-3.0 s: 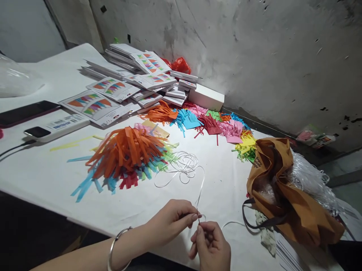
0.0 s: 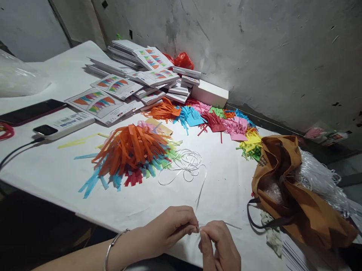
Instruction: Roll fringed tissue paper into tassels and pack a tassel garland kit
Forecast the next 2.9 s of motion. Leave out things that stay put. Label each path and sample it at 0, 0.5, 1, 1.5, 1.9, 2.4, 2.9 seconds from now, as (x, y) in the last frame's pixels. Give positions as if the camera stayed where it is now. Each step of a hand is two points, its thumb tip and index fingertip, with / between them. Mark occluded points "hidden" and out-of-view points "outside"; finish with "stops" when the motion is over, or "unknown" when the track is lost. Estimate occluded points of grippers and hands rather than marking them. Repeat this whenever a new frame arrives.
thin white ribbon string: (187, 166) (186, 166) (186, 167) (187, 169) (189, 169) (196, 168) (204, 181)
metal threading needle: hidden (193, 222) (190, 206) (218, 198) (217, 192) (323, 197) (259, 195)
left hand: (198, 227)/(194, 238) (195, 217)/(191, 230) (194, 214)/(190, 226) (215, 219)/(213, 206) (217, 205)/(215, 210) (163, 147)/(163, 151) (265, 218)/(259, 199)

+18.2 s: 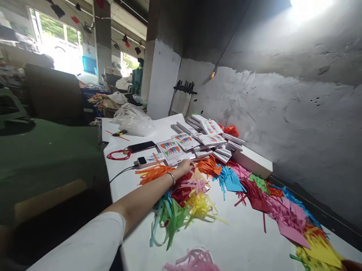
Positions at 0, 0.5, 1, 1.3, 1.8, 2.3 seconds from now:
red tissue tassel: (182, 188) outside outside outside outside outside
left hand: (200, 159)/(200, 157) outside outside outside outside outside

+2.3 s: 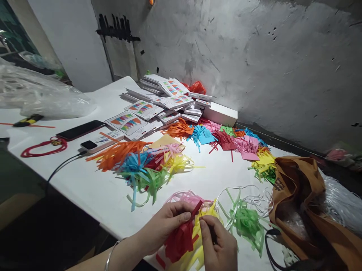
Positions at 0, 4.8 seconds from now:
thin white ribbon string: (250, 202) (243, 198)
red tissue tassel: (181, 238) (232, 212)
green tissue tassel: (247, 221) (230, 183)
left hand: (194, 216)/(196, 214) (233, 176)/(232, 176)

